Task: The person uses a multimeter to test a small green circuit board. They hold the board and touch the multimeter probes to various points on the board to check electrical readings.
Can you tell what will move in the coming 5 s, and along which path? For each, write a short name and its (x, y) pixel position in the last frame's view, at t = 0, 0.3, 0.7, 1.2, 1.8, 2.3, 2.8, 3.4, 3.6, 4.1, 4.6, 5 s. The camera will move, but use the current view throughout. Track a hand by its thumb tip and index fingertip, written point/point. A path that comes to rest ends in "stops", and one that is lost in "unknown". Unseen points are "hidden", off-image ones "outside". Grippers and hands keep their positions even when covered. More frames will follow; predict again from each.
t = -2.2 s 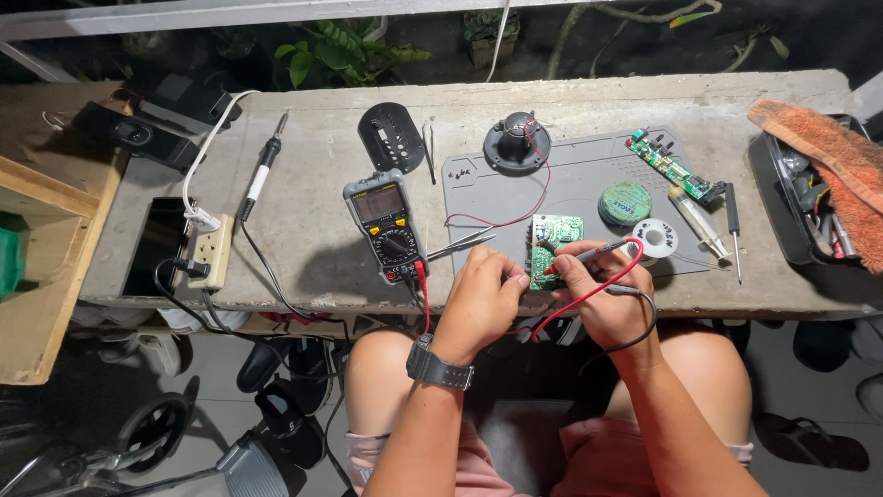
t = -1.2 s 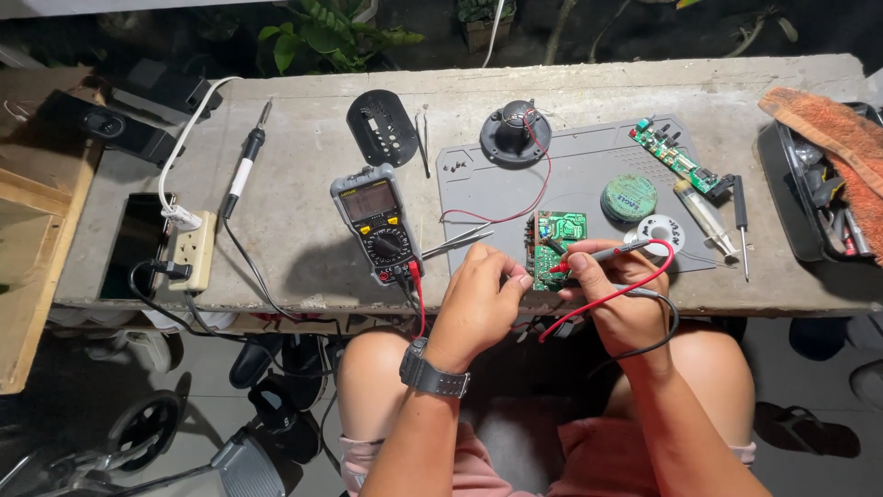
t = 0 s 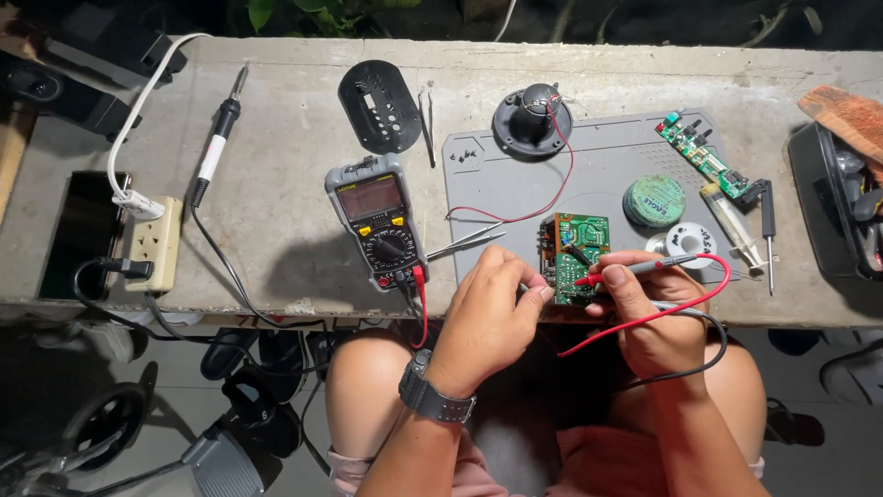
right hand: (608, 263)/(604, 258) (603, 265)/(600, 259) (599, 267)/(597, 261) (598, 264)/(595, 260) (594, 262)/(592, 257) stops

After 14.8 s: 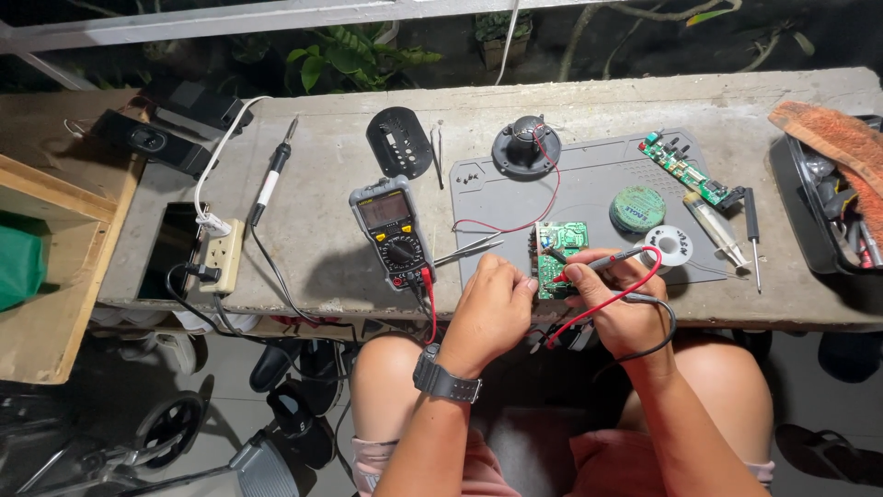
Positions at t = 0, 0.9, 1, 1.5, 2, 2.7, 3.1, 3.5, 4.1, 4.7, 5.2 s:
red and black multimeter probes: (596, 265) (596, 265) (596, 265) (595, 266) (594, 265) (595, 264) (595, 264) (595, 265) (594, 264) (594, 264) (612, 312)
small squarish green circuit board: (560, 257) (560, 257) (560, 257) (560, 257) (560, 257) (560, 257) (560, 257) (560, 257) (560, 257) (561, 259) (566, 278)
left hand: (532, 281)/(523, 295) (534, 285)/(526, 294) (534, 283)/(525, 294) (534, 280)/(522, 298) (531, 282)/(525, 294) (531, 279)/(522, 293) (531, 285)/(525, 292) (531, 278)/(524, 293) (533, 280)/(523, 294) (529, 282)/(522, 286) (507, 310)/(508, 309)
right hand: (571, 267)/(572, 258) (570, 267)/(571, 258) (570, 267)/(572, 258) (572, 267)/(573, 257) (570, 266)/(572, 258) (572, 266)/(572, 258) (571, 265)/(573, 257) (569, 266)/(571, 258) (569, 266)/(571, 257) (570, 264)/(572, 255) (579, 313)/(574, 306)

